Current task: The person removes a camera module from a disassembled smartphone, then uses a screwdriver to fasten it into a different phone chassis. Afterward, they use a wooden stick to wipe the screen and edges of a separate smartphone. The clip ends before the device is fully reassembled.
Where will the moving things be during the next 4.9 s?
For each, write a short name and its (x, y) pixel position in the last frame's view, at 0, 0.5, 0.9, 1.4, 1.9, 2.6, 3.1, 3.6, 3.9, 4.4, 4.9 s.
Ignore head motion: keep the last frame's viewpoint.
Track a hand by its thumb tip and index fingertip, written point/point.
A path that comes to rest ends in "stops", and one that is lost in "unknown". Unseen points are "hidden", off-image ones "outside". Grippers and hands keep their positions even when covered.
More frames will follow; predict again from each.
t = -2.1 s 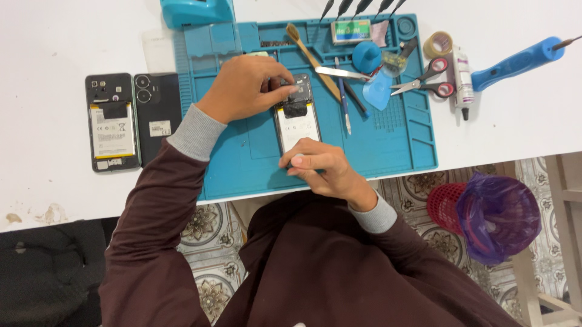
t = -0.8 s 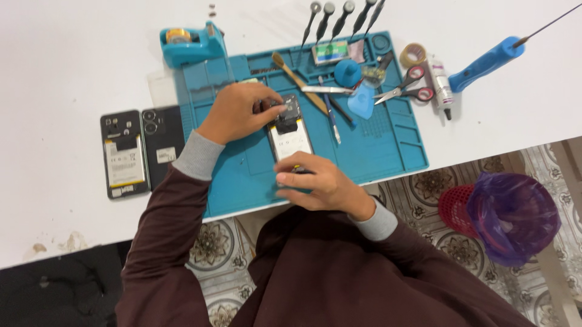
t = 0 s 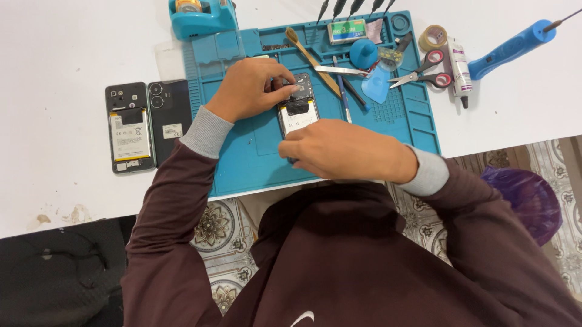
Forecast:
black precision screwdriver with silver cap: hidden hidden hidden (317, 141) (303, 145) (310, 145) (308, 143) (295, 156) hidden hidden hidden
left hand: (295, 91)/(289, 83) (295, 90)/(291, 81) (294, 91)/(288, 83) (293, 92)/(287, 83) (294, 92)/(290, 83) (295, 92)/(289, 84) (294, 92)/(290, 84) (293, 93)/(288, 84) (294, 93)/(289, 85) (294, 92)/(289, 85) (286, 73)/(280, 71)
right hand: (297, 170)/(294, 157) (289, 166)/(295, 149) (294, 175)/(312, 160) (317, 146)/(316, 134) (296, 162)/(286, 149) (302, 160)/(294, 149) (301, 158)/(294, 146) (295, 167)/(292, 146) (296, 169)/(290, 146) (301, 171)/(301, 150) (307, 143)/(306, 128)

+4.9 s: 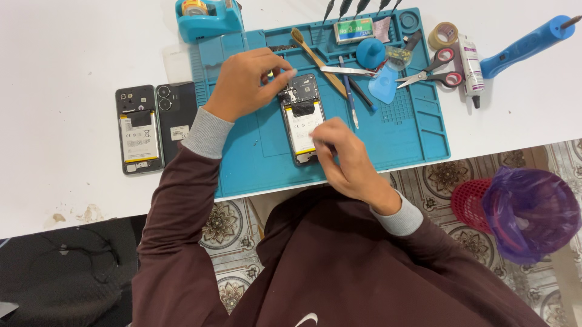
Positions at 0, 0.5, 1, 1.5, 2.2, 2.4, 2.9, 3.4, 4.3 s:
opened smartphone with exposed white battery: (304, 120) (303, 122) (321, 111) (339, 101) (317, 119) (317, 125) (318, 142) stops
black precision screwdriver with silver cap: hidden (317, 149) (355, 135) (375, 125) (369, 133) (367, 136) (362, 141) (263, 95) (259, 119)
left hand: (292, 74)/(286, 72) (280, 61)/(274, 64) (283, 65)/(276, 66) (292, 77)/(287, 72) (275, 56)/(269, 60) (277, 58)/(271, 62) (277, 59)/(270, 63) (265, 59)/(259, 59) (280, 63)/(275, 63)
right hand: (313, 144)/(311, 129) (298, 167)/(324, 115) (335, 152)/(346, 111) (350, 131)/(354, 118) (346, 142)/(329, 126) (342, 151)/(328, 134) (342, 139)/(337, 128) (262, 110)/(242, 82) (262, 134)/(250, 104)

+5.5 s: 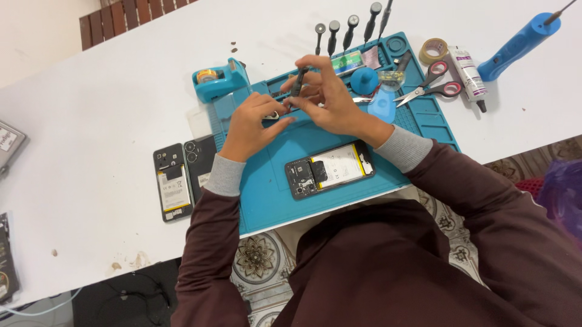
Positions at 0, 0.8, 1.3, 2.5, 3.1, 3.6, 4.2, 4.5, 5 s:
black precision screwdriver with silver cap: (297, 84) (293, 90) (293, 93) (296, 93) (295, 95) (289, 99) (305, 67) (311, 60) (313, 60)
left hand: (293, 121)/(285, 113) (285, 123)/(279, 117) (284, 122)/(280, 115) (291, 123)/(284, 116) (292, 125)/(283, 118) (289, 125)/(281, 119) (320, 157)/(308, 125) (330, 193)/(337, 152) (325, 183)/(334, 147)
right hand: (296, 100)/(299, 66) (289, 109)/(293, 73) (289, 109)/(292, 75) (291, 109)/(296, 77) (291, 111)/(294, 78) (289, 116)/(285, 84) (300, 83)/(299, 48) (304, 75)/(305, 40) (306, 75)/(307, 41)

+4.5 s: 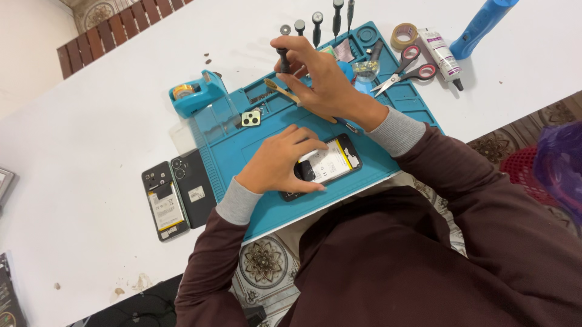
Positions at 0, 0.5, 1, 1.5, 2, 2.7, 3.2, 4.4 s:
opened smartphone with exposed white battery: (318, 167) (314, 159) (281, 144) (273, 146) (271, 145) (271, 146) (275, 150) (275, 150)
black precision screwdriver with silver cap: (285, 62) (287, 61) (290, 61) (283, 84) (283, 89) (281, 93) (281, 97) (291, 103)
left hand: (324, 191)/(325, 149) (317, 181)/(321, 144) (287, 164)/(284, 136) (284, 164)/(270, 139) (292, 160)/(280, 125) (292, 158)/(281, 126) (259, 114)/(257, 115) (262, 122)/(252, 111)
right hand: (281, 77)/(275, 43) (283, 77)/(278, 43) (285, 76)/(284, 42) (280, 98)/(274, 67) (281, 101)/(275, 73) (280, 105)/(273, 84) (280, 111)/(269, 89) (280, 117)/(288, 100)

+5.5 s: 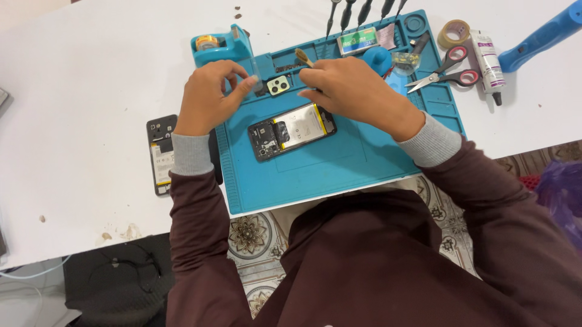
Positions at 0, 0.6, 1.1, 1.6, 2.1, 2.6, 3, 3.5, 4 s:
black precision screwdriver with silver cap: hidden hidden hidden hidden hidden hidden (313, 93) (280, 156) (303, 100)
left hand: (258, 85)/(244, 82) (224, 61)/(225, 80) (226, 63)/(227, 80) (227, 66)/(231, 82) (257, 95)/(248, 90) (299, 137)/(284, 111) (303, 147)/(293, 107) (291, 123)/(288, 97) (279, 101)/(283, 87)
right hand: (302, 96)/(314, 85) (309, 102)/(322, 80) (314, 97)/(316, 84) (306, 111)/(301, 88) (315, 99)/(321, 90) (324, 97)/(329, 87) (313, 102)/(327, 88) (286, 164)/(280, 154) (307, 112)/(302, 100)

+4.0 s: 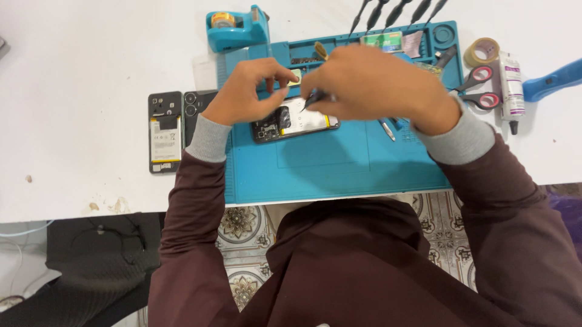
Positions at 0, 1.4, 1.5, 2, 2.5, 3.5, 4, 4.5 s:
black precision screwdriver with silver cap: (314, 97) (318, 75) (319, 74) (313, 75) (317, 78) (319, 79) (316, 80) (314, 83)
left hand: (288, 93)/(294, 79) (288, 90)/(289, 87) (290, 90)/(291, 84) (301, 97)/(297, 88) (305, 101)/(295, 93) stops
right hand: (315, 111)/(312, 98) (318, 87)/(319, 76) (318, 86)/(319, 74) (312, 85)/(310, 75) (311, 92)/(310, 80) (319, 92)/(315, 79) (316, 93)/(314, 82) (312, 97)/(313, 84)

